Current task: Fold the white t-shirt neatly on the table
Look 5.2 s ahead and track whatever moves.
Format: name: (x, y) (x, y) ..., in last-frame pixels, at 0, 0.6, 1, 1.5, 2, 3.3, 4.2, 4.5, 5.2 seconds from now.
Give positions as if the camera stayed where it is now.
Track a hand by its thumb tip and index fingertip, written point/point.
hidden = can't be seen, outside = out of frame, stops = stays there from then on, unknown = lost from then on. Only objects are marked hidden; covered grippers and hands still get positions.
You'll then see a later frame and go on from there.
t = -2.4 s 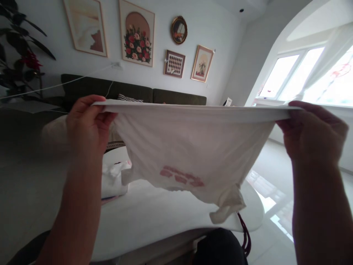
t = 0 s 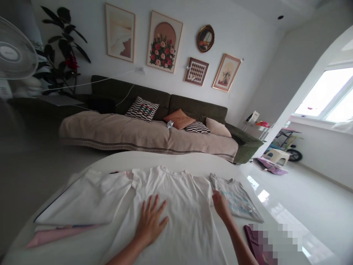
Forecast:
white t-shirt with pink print: (172, 217) (173, 212) (175, 211) (175, 212) (170, 211) (172, 208) (173, 230) (169, 235) (167, 237)
right hand: (216, 198)/(212, 195) (208, 188)/(207, 183) unknown

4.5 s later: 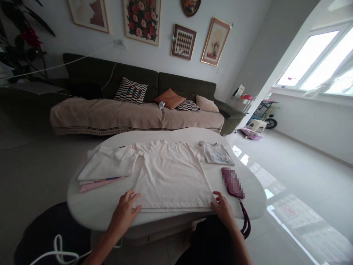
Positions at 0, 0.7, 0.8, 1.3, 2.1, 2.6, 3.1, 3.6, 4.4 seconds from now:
white t-shirt with pink print: (172, 174) (171, 175) (171, 175) (170, 174) (170, 177) (172, 177) (175, 173) (173, 172) (175, 167)
left hand: (138, 203)/(140, 196) (139, 208)/(140, 210) (140, 208)/(142, 209) (142, 205)/(144, 207) (138, 211)/(140, 211) (133, 200)/(136, 192) (165, 164)/(163, 157) unknown
right hand: (214, 202)/(213, 196) (209, 206)/(206, 205) (207, 206)/(204, 206) (204, 206)/(200, 205) (206, 210)/(202, 210) (216, 196)/(216, 198) (206, 162)/(205, 163) (199, 152)/(201, 151) (197, 144)/(196, 144)

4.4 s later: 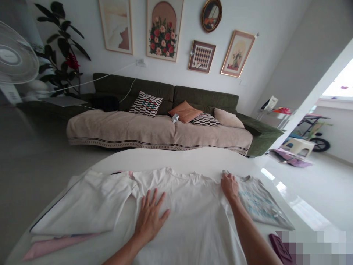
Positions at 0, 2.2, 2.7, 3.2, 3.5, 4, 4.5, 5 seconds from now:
white t-shirt with pink print: (185, 217) (182, 238) (192, 239) (193, 264) (196, 264) outside outside (189, 240)
right hand: (220, 178)/(219, 177) (144, 171)/(144, 172) (175, 180)/(176, 176) (187, 213)/(185, 211) outside outside unknown

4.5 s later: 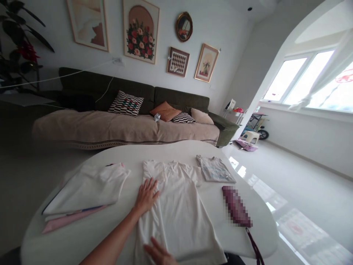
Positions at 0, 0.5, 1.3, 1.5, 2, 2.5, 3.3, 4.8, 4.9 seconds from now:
white t-shirt with pink print: (178, 210) (174, 198) (171, 194) (163, 196) (166, 212) (163, 208) stops
left hand: (159, 190)/(158, 180) (159, 190)/(158, 179) (159, 185)/(158, 175) (158, 185)/(158, 175) (158, 187)/(158, 176) (167, 204)/(167, 208) outside/(156, 245) (152, 177)/(150, 181) (150, 179)/(149, 182)

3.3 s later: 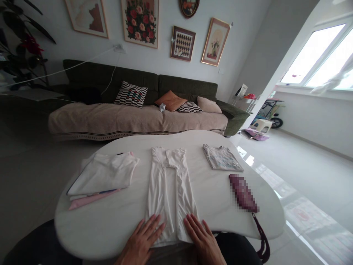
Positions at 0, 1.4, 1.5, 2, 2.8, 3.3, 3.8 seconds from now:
white t-shirt with pink print: (171, 193) (171, 191) (171, 191) (171, 191) (173, 184) (174, 186) (173, 205)
left hand: (148, 249)/(166, 225) (159, 165)/(158, 169) (158, 168)/(157, 171) (157, 168)/(156, 166) (151, 199)/(155, 197) (162, 180)/(167, 176) unknown
right hand: (199, 240)/(184, 221) (186, 168)/(187, 172) (187, 169)/(187, 173) (188, 170)/(190, 167) (202, 201)/(198, 196) (148, 216)/(150, 205) (200, 192)/(194, 189)

